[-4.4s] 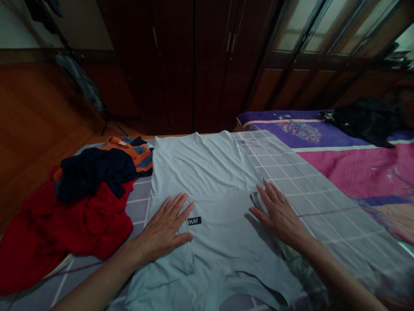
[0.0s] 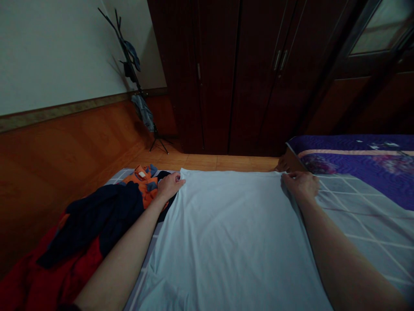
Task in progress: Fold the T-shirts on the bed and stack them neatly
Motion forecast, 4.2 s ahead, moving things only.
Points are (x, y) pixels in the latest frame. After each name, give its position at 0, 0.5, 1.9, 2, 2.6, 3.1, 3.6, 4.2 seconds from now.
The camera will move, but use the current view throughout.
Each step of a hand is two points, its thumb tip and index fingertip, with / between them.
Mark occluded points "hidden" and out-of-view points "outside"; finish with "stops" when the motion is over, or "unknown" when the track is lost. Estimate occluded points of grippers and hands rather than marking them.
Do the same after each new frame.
light gray T-shirt: (236, 255) (232, 258) (236, 258) (236, 259) (245, 295) outside outside outside
left hand: (183, 180)/(181, 180) (179, 177)/(180, 174) (211, 198)/(209, 182) (210, 197)/(205, 182) (206, 196)/(201, 181) outside unknown
right hand: (286, 175)/(289, 176) (286, 174)/(288, 175) (288, 176)/(288, 174) (288, 176)/(288, 174) (291, 188)/(298, 180) unknown

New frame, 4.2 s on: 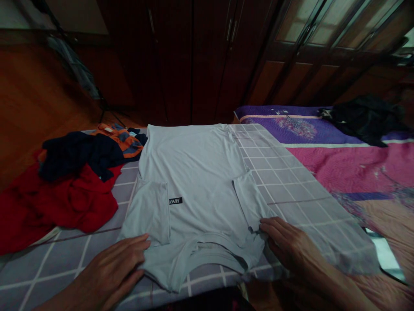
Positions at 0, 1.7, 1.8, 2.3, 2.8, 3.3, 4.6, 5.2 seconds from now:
light gray T-shirt: (196, 194) (203, 213) (203, 203) (198, 175) (199, 174) (196, 176) (199, 180) (197, 180)
left hand: (135, 269)/(149, 254) (133, 258)/(142, 258) (142, 227)/(147, 228) (164, 144)/(162, 146) (156, 148)/(152, 143) (147, 212)/(149, 200) (146, 214)/(145, 215) (146, 213)/(144, 215)

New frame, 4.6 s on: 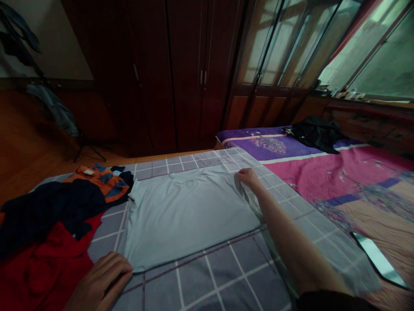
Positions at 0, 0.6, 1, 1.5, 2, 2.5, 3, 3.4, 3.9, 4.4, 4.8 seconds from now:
left hand: (132, 275)/(130, 277) (131, 272)/(129, 276) (134, 270)/(131, 276) (127, 209)/(126, 216) (140, 187)/(136, 193) (141, 186)/(136, 183) (143, 189)/(138, 183) (143, 190)/(138, 184) (140, 190)/(137, 183) (147, 191)/(149, 182) (152, 195)/(150, 184)
right hand: (234, 173)/(237, 175) (231, 172)/(232, 173) (232, 175)/(233, 179) (230, 175)/(234, 180) (229, 176)/(234, 180) (229, 175)/(232, 178) (229, 176)/(232, 173) (231, 177)/(232, 177) (231, 173)/(231, 175) (228, 177)/(225, 170) (222, 182)/(221, 172)

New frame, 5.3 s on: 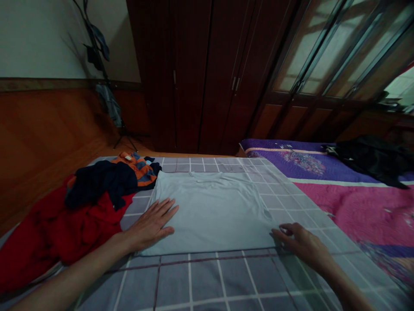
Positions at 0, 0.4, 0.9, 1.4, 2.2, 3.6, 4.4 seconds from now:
light gray T-shirt: (208, 212) (207, 209) (201, 211) (179, 209) (177, 209) (177, 212) (186, 265)
left hand: (174, 230)/(181, 209) (162, 234)/(171, 215) (154, 217)/(161, 205) (145, 202)/(150, 196) (135, 245)/(134, 245) (134, 249)/(145, 249) (156, 279)/(162, 274)
right hand: (274, 228)/(278, 228) (278, 229)/(281, 230) (262, 207)/(263, 209) (150, 238)/(145, 233) (217, 246)/(211, 243) (214, 249)/(208, 250) (229, 292)/(218, 266)

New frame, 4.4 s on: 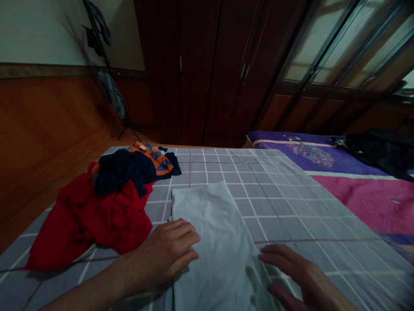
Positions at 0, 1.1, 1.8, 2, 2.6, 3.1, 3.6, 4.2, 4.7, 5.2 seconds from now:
light gray T-shirt: (213, 246) (213, 246) (213, 246) (213, 246) (212, 250) (218, 244) (250, 233) (289, 197) (292, 200) (294, 198)
left hand: (195, 262)/(199, 257) (194, 205)/(194, 190) (200, 224)/(198, 199) (199, 223)/(198, 199) (206, 196)/(207, 189) (221, 189)/(218, 187) (254, 179)/(246, 178) (295, 152)/(290, 150) (292, 195)/(290, 191) (292, 211)/(285, 210)
right hand: (264, 274)/(252, 251) (211, 220)/(210, 198) (210, 216)/(208, 195) (223, 203)/(224, 187) (267, 288)/(275, 299) (283, 287)/(293, 299) (312, 263)/(318, 269) (344, 222)/(341, 227) (347, 223)/(338, 222) (342, 224)/(334, 222)

